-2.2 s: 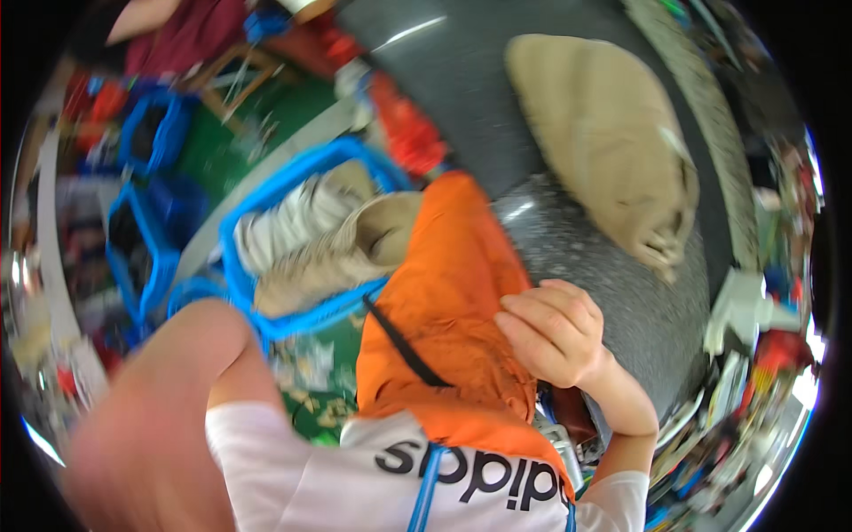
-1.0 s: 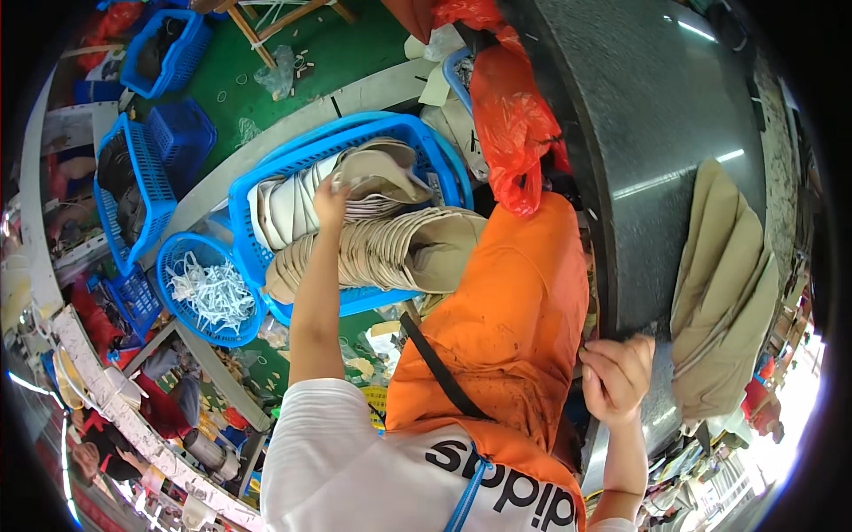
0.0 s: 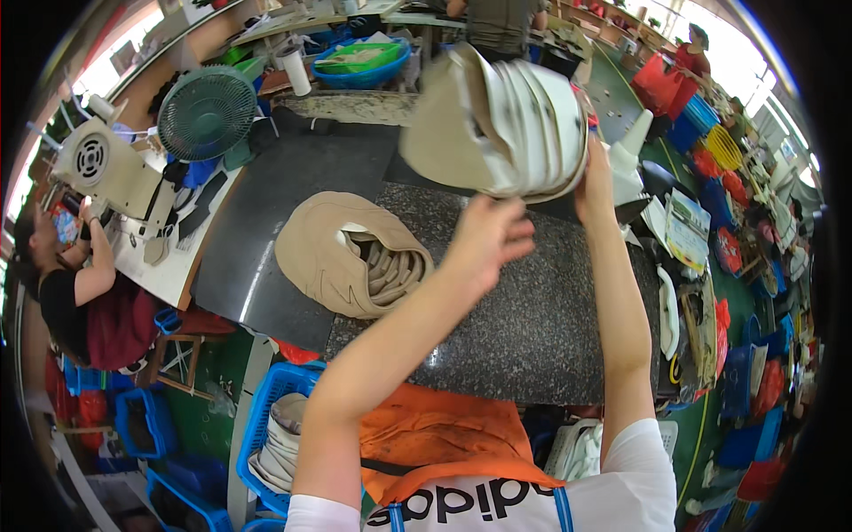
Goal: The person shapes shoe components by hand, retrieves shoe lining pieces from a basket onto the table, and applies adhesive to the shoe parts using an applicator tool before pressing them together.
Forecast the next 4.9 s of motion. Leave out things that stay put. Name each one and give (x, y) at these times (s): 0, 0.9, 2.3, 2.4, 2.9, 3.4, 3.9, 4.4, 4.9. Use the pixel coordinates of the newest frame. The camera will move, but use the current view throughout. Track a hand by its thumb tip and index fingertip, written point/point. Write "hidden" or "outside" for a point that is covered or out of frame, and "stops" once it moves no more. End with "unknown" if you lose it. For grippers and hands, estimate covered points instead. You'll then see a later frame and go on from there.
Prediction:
stack of white-lined beige shoe uppers: (495, 126) hidden (541, 172) stops
stack of white-lined beige shoe uppers: hidden (296, 431) (192, 392) (171, 365) (465, 140) (471, 153) (482, 144) (467, 142) (460, 141)
left hand: (515, 208)/(510, 202) (300, 422)/(281, 430) (190, 435)/(194, 418) (167, 405)/(174, 384) (431, 135)/(433, 145) (423, 143)/(431, 142) (460, 127)/(463, 114) (433, 129)/(433, 119) (431, 130)/(431, 129)
right hand: (583, 140)/(577, 134) (318, 382)/(295, 373) (268, 417)/(245, 342) (252, 407)/(231, 323) (504, 98)/(498, 107) (453, 147)/(454, 126) (507, 129)/(523, 131) (458, 134)/(453, 105) (478, 119)/(477, 96)

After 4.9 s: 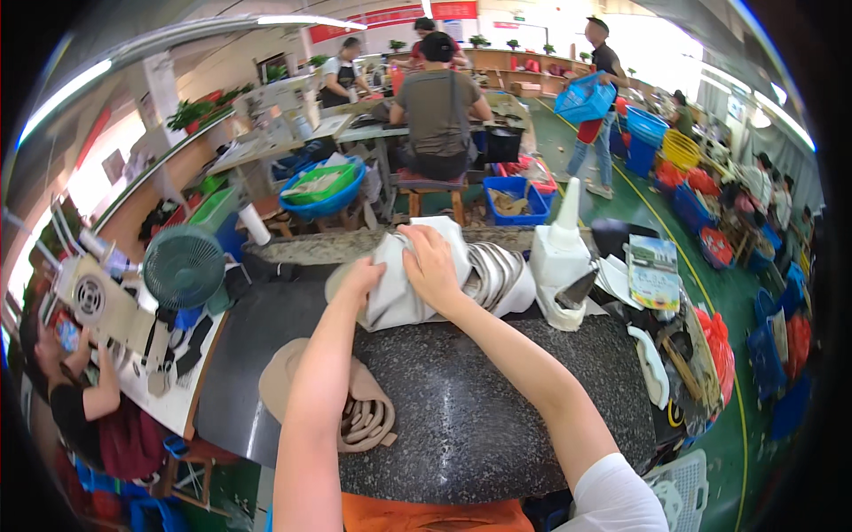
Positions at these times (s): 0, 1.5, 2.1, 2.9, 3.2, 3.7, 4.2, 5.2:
stack of white-lined beige shoe uppers: hidden outside (166, 461) (337, 268) stops
stack of tan shoe uppers: (335, 399) (335, 399) (335, 399) (335, 399) (317, 397) (299, 396) (209, 514) outside
left hand: (384, 265)/(385, 263) outside (173, 496)/(168, 480) (337, 293)/(325, 305) (303, 435)/(297, 421) (295, 416)/(293, 392) (285, 518)/(259, 484) outside
right hand: (415, 253)/(410, 231) (306, 442)/(294, 435) (383, 512)/(360, 507) (442, 460)/(437, 438) (385, 450)/(362, 418) (321, 368)/(323, 355) (217, 453)/(249, 455) (438, 439)/(438, 437)

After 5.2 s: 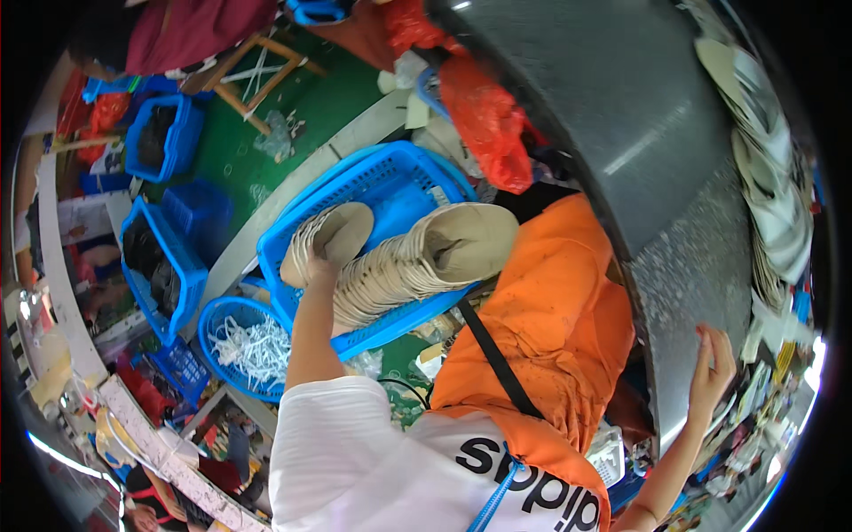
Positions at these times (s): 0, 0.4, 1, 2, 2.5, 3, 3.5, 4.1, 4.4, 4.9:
stack of white-lined beige shoe uppers: (743, 96) (743, 96) (743, 96) (731, 145) (757, 156) stops
stack of tan shoe uppers: (326, 242) (380, 232) stops
single beige shoe upper with white lining: hidden hidden hidden (724, 157) (726, 174) (763, 312) (715, 329) stops
dark flat glue brush: (775, 389) (775, 389) (775, 389) (775, 389) (775, 389) (775, 389) (767, 379) (769, 399) (759, 366) (748, 348)
left hand: (370, 268)/(370, 260) (551, 286)/(550, 275) (696, 190)/(703, 172) (705, 208)/(727, 177) (726, 157)/(720, 137) (747, 283)/(755, 240) (714, 306)/(722, 289) stops
right hand: (714, 357)/(711, 351) (666, 415)/(675, 407) (701, 375)/(715, 364) (751, 206)/(767, 179) (769, 186)/(771, 174) (780, 325)/(773, 309) (775, 377)/(772, 384) (768, 395)/(769, 397) (762, 368)/(761, 356) (743, 343)/(740, 341)

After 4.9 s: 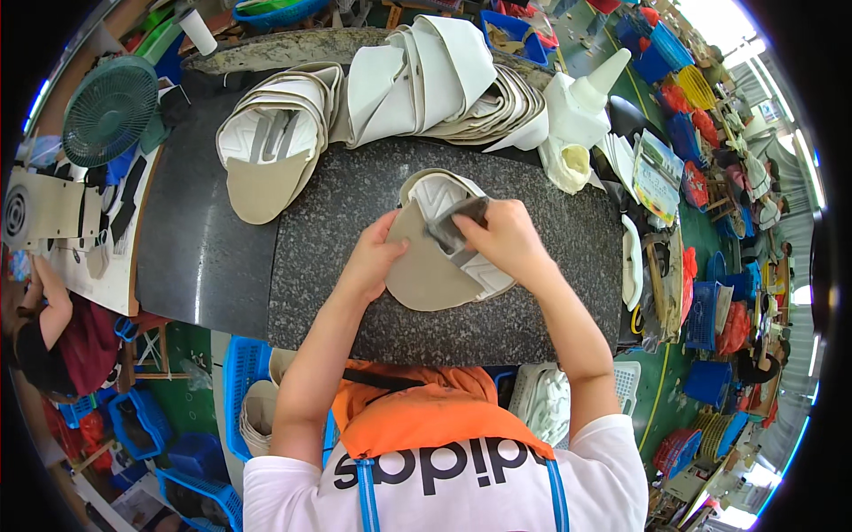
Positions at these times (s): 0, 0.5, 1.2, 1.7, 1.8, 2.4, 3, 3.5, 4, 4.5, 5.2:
single beige shoe upper with white lining: (446, 242) (442, 242) (463, 247) (520, 235) (545, 234) (535, 221) (492, 220) (504, 189) (482, 168) (484, 169) (182, 98)
dark flat glue brush: (461, 222) (447, 205) (488, 269) (519, 255) (537, 251) (561, 253) (610, 194) (517, 221) (494, 178) (538, 196) (583, 210)
left hand: (410, 243)/(417, 212) (409, 246)/(419, 214) (420, 286)/(418, 232) (476, 262)/(486, 210) (506, 252)/(513, 208) (494, 231)/(491, 213) (448, 205)/(453, 179) (486, 133)/(490, 120) (488, 122)/(487, 121) (485, 137)/(484, 131) (179, 130)/(186, 129)
right hand: (463, 220)/(467, 218) (457, 221)/(455, 208) (502, 267)/(502, 253) (522, 267)/(518, 249) (534, 259)/(533, 243) (553, 261)/(548, 251) (607, 191)/(604, 177) (516, 235)/(512, 221) (490, 195)/(480, 187) (538, 208)/(535, 192) (594, 212)/(588, 200)

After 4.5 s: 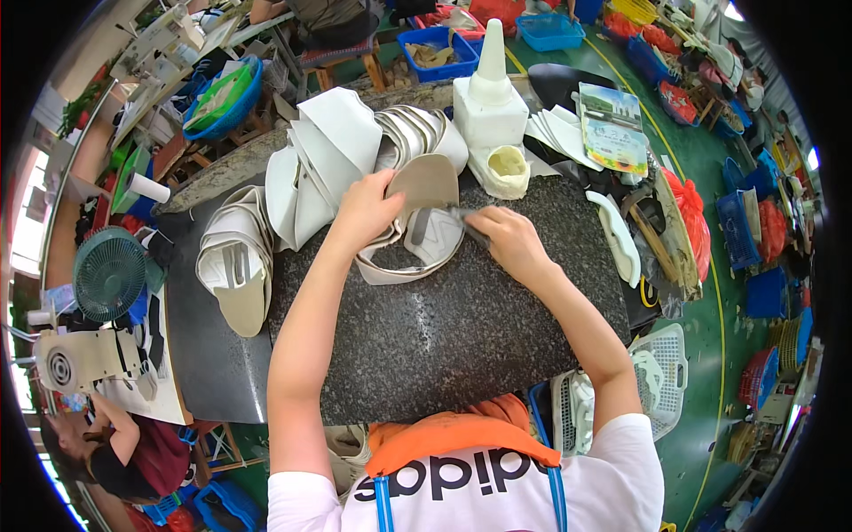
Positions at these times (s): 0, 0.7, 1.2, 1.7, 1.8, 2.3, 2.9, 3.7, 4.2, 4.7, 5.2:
single beige shoe upper with white lining: (413, 222) (161, 252) (183, 247) stops
dark flat glue brush: (471, 226) (524, 218) (543, 257) (487, 290) (487, 298) (484, 296) (489, 290) (489, 291) (496, 289) (514, 297) (540, 187)
white conical glue pot cap: (491, 64) (491, 64) (475, 66) (597, 150) (608, 208) (595, 213) (604, 213) stops
left hand: (398, 194)/(400, 185) (170, 277)/(176, 272) (489, 95)/(447, 67) (586, 171)/(581, 145) (586, 219)/(592, 196) (575, 227)/(584, 201) (488, 129)/(475, 82) (508, 148)/(507, 81) (488, 118)/(475, 77) (367, 227)/(308, 194) (245, 336)/(244, 322)
right hand: (483, 233)/(471, 220) (537, 215)/(529, 203) (556, 247)/(544, 240) (496, 272)/(481, 272) (494, 281)/(478, 281) (491, 281)/(477, 282) (492, 277)/(480, 276) (495, 277)/(484, 278) (502, 278)/(491, 277) (520, 281)/(507, 273) (539, 189)/(534, 186)

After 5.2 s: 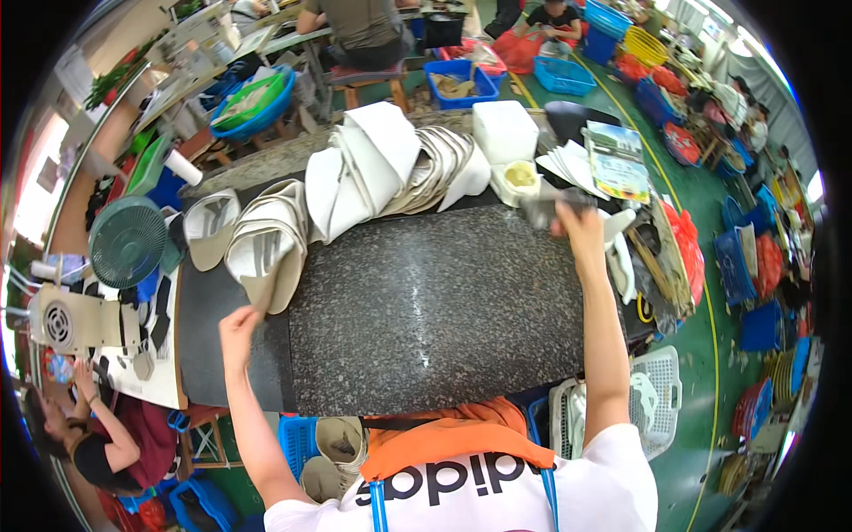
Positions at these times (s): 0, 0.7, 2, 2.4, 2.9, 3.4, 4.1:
single beige shoe upper with white lining: (262, 266) (260, 296) (400, 291) (401, 293) (391, 295) (398, 295) (477, 258)
dark flat glue brush: (555, 207) (534, 173) (553, 175) (413, 271) (420, 286) (439, 306) (488, 252)
left hand: (261, 321)/(262, 308) (238, 318)/(240, 307) (377, 305)/(368, 260) (378, 309)/(382, 269) (377, 311)/(381, 272) (378, 320)/(376, 283) (446, 276)/(444, 255)
right hand: (554, 209)/(549, 207) (533, 173)/(542, 176) (559, 179)/(559, 160) (421, 262)/(417, 250) (422, 285)/(425, 279) (452, 306)/(449, 299) (499, 261)/(491, 245)

